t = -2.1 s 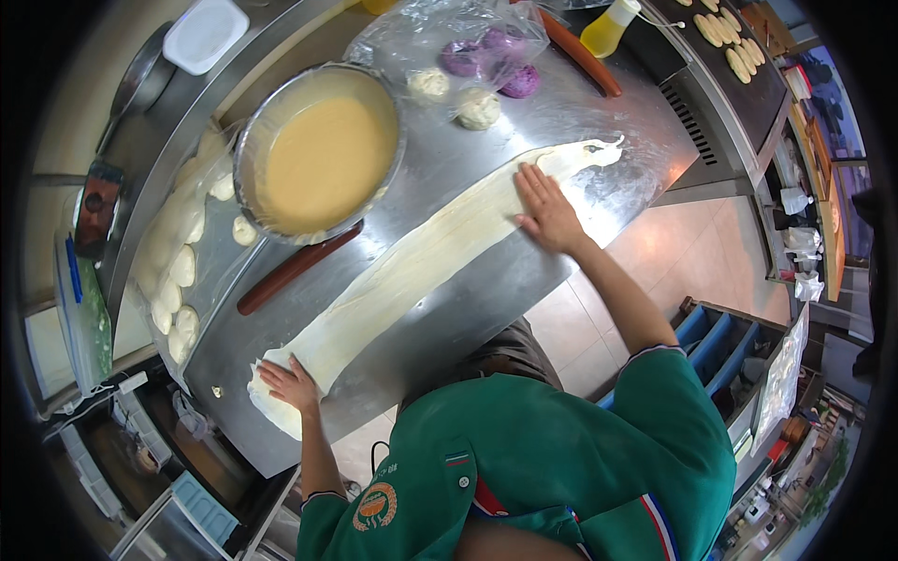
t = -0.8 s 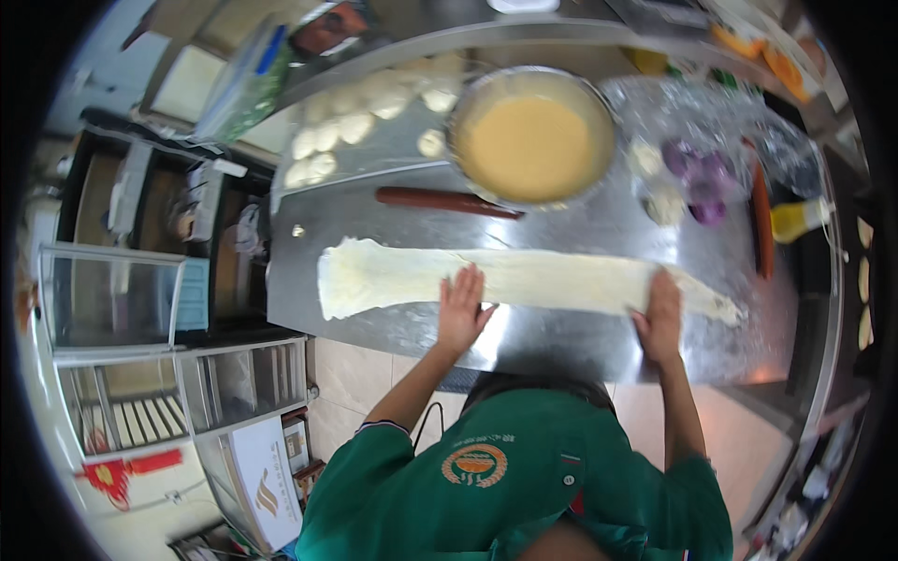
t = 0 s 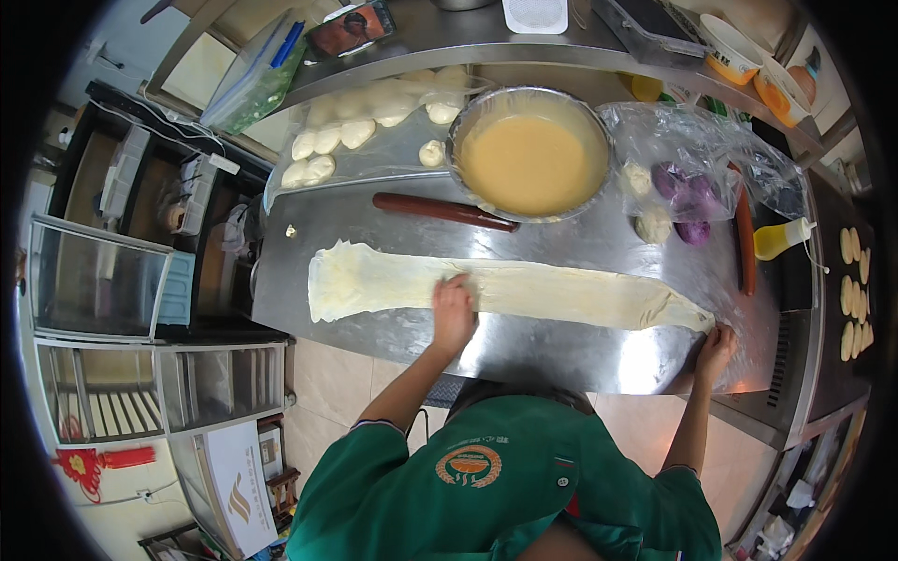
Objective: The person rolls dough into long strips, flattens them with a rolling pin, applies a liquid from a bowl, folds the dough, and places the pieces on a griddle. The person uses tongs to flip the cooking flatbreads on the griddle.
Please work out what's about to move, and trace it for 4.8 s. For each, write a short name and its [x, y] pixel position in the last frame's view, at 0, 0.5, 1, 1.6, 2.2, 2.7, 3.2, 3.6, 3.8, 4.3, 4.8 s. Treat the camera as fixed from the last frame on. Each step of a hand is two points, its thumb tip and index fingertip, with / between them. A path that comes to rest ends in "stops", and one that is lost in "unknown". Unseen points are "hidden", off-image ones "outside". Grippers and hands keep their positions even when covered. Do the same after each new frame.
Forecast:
wide dough sheet rolled into a bun: [516, 289] [543, 291] [549, 291] [512, 286] [499, 288] [505, 290] [500, 287] [498, 287] [496, 286] [469, 285] [466, 284]
left hand: [465, 302]/[464, 295] [326, 369]/[301, 370] [409, 287]/[390, 261] [376, 287]/[352, 272] [502, 261]/[478, 221] [525, 318]/[525, 269] [572, 298]/[561, 244] [501, 307]/[495, 261] [434, 295]/[416, 258] [370, 294]/[344, 279] [363, 296]/[338, 286]
right hand: [717, 329]/[719, 324] [706, 337]/[711, 328] [717, 336]/[723, 325] [696, 332]/[698, 316] [685, 323]/[684, 307] [684, 327]/[679, 309] [661, 326]/[661, 303] [680, 313]/[678, 293] [662, 318]/[667, 291] [640, 323]/[632, 303] [610, 328]/[615, 293]

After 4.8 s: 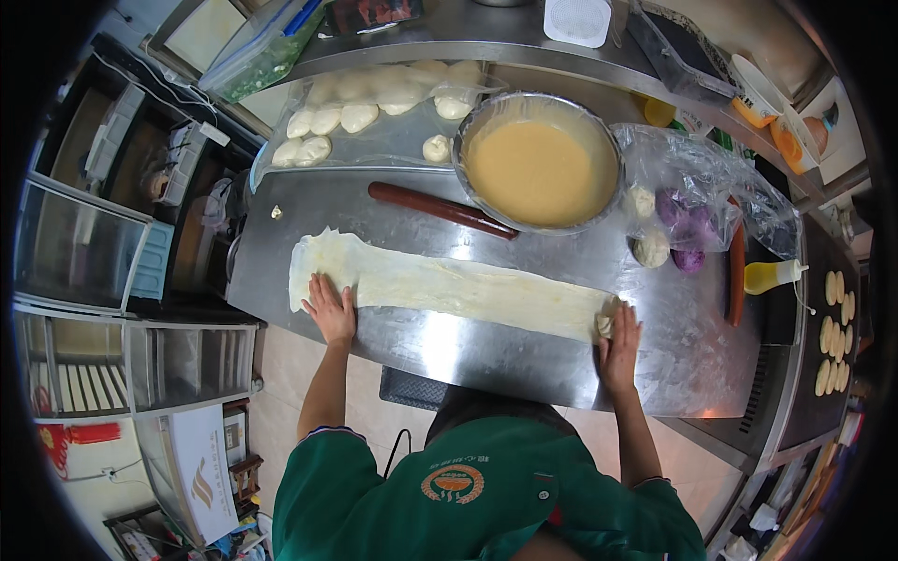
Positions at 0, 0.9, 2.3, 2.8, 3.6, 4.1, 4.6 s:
wide dough sheet rolled into a bun: [456, 288] [415, 281] [356, 276] [353, 274] [345, 271] [323, 276] [342, 276]
left hand: [346, 289]/[320, 275] [355, 293]/[330, 276] [298, 283]/[282, 261] [358, 284]/[355, 240] [346, 299]/[343, 255] [323, 294]/[314, 249] [317, 299]/[309, 256]
right hand: [597, 346]/[607, 312] [516, 340]/[523, 312] [399, 306]/[400, 282] [379, 293]/[383, 267] [358, 271]/[359, 254] [328, 291]/[324, 274] [511, 210]/[531, 205]

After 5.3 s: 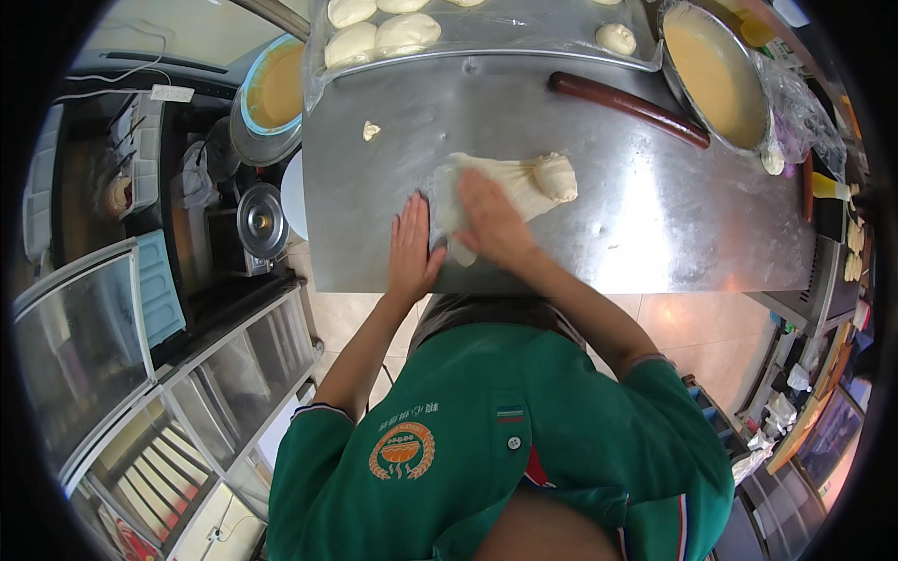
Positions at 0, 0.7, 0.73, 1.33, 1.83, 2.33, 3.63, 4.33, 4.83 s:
wide dough sheet rolled into a bun: [511, 194] [475, 202] [469, 205] [468, 203] [467, 203] [445, 222] [511, 182] [524, 179] [528, 166]
left hand: [448, 248]/[424, 203] [470, 270]/[460, 215] [467, 260]/[448, 206] [474, 241]/[441, 188] [476, 240]/[448, 190] [447, 238]/[425, 185] [470, 179]/[471, 174] [500, 183]/[498, 177] [520, 157]/[502, 136]
right hand: [467, 232]/[468, 179] [483, 218]/[491, 175] [476, 219]/[479, 179] [472, 203]/[470, 173] [471, 217]/[466, 187] [471, 228]/[456, 201] [545, 190]/[542, 183] [542, 180]/[539, 175] [543, 156]/[541, 158]

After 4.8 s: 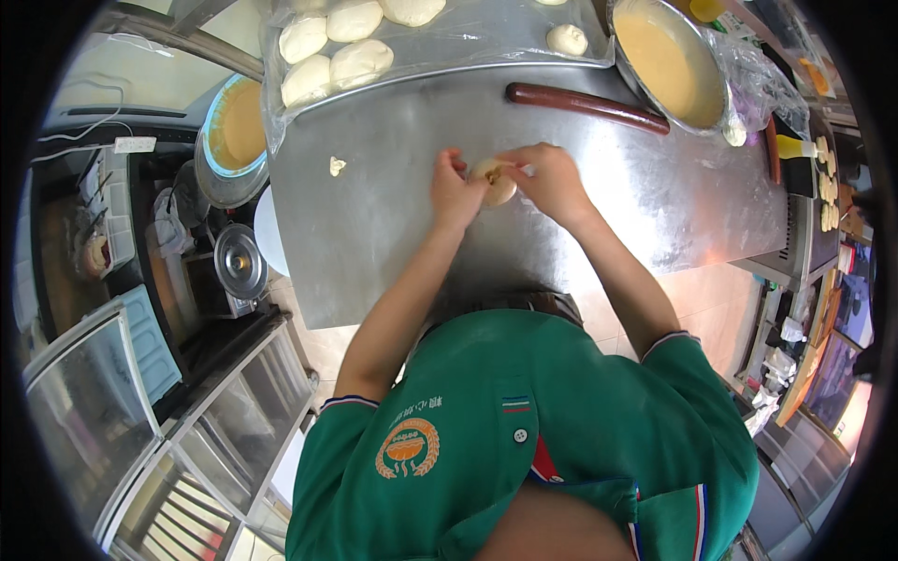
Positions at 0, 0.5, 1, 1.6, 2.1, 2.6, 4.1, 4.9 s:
wide dough sheet rolled into a bun: [494, 181] [488, 182] [483, 182] [492, 179] [540, 205] [486, 207] [507, 38] [507, 38]
dough lump rolled into a narrow strip: [361, 63] [361, 63] [361, 63] [361, 63] [361, 63] [361, 63] [361, 63] [412, 83]
clear plastic cover sheet: [438, 34] [438, 34] [438, 34] [438, 34] [438, 34] [438, 34] [428, 27] [420, 22]
left hand: [485, 172]/[465, 153] [485, 175]/[480, 144] [477, 179]/[472, 147] [500, 172]/[493, 148] [476, 180]/[489, 156] [458, 169]/[499, 172] [320, 79]/[312, 57] [309, 88]/[302, 65]
right hand: [507, 170]/[506, 172] [495, 183]/[493, 179] [488, 182]/[484, 173] [538, 217]/[520, 217] [542, 198]/[526, 166] [488, 244]/[487, 195] [437, 112]/[435, 94] [426, 83]/[428, 70]

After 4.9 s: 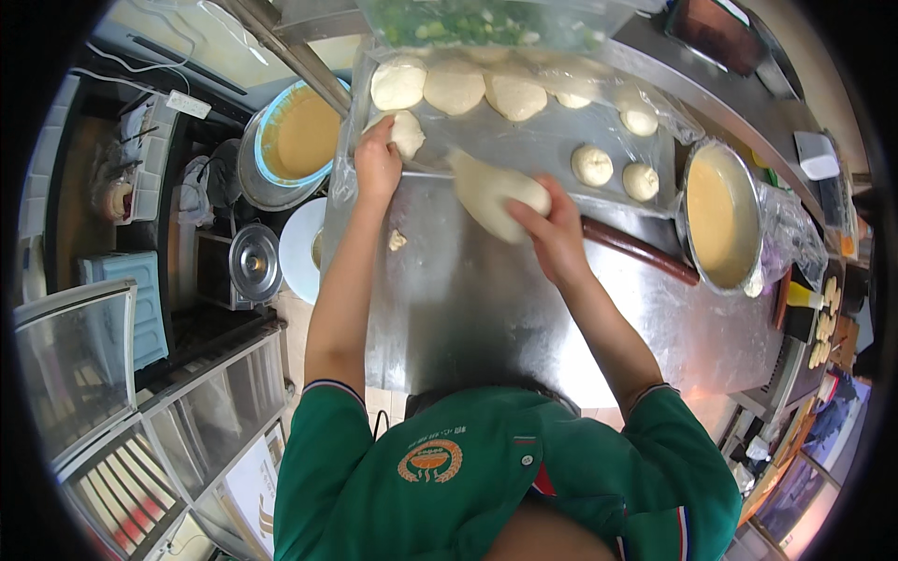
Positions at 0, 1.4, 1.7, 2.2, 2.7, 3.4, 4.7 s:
dough lump rolled into a narrow strip: [500, 196] [574, 332] [586, 336] [591, 333] [598, 324] [604, 321] [578, 322]
clear plastic cover sheet: [512, 109] [532, 121] stops
left hand: [389, 143]/[389, 115] [558, 338]/[570, 310] [572, 352]/[587, 325] [576, 359]/[588, 325] [583, 335]/[594, 301] [549, 323]/[552, 307] [602, 371]/[623, 324]
right hand: [515, 207]/[518, 188] [582, 345]/[588, 318] [590, 350]/[603, 322] [597, 354]/[611, 326] [604, 328]/[624, 296] [639, 331]/[656, 316] [656, 335]/[657, 326]

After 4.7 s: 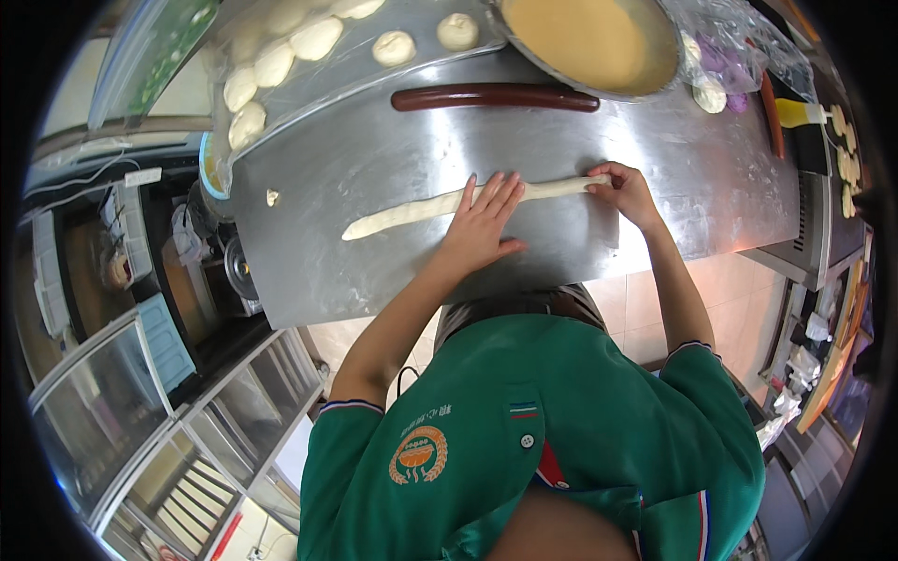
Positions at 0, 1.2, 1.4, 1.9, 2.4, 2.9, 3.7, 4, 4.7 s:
dough lump rolled into a narrow strip: [474, 201] [511, 189] [485, 194] [470, 198] [452, 202] [488, 195] stops
left hand: [524, 247]/[519, 184] [438, 249]/[403, 202] [394, 260]/[362, 215] [401, 259]/[380, 213] [360, 224]/[375, 204] [449, 250]/[438, 198] [528, 234]/[529, 179] [468, 209]/[465, 161] [411, 260]/[413, 214]
right hand: [590, 188]/[588, 178] [613, 159]/[583, 164] [582, 162]/[569, 164] [418, 228]/[408, 195] [470, 190]/[454, 180] [502, 204]/[505, 161] [579, 196]/[600, 152] [529, 202]/[547, 152] [446, 241]/[441, 194]

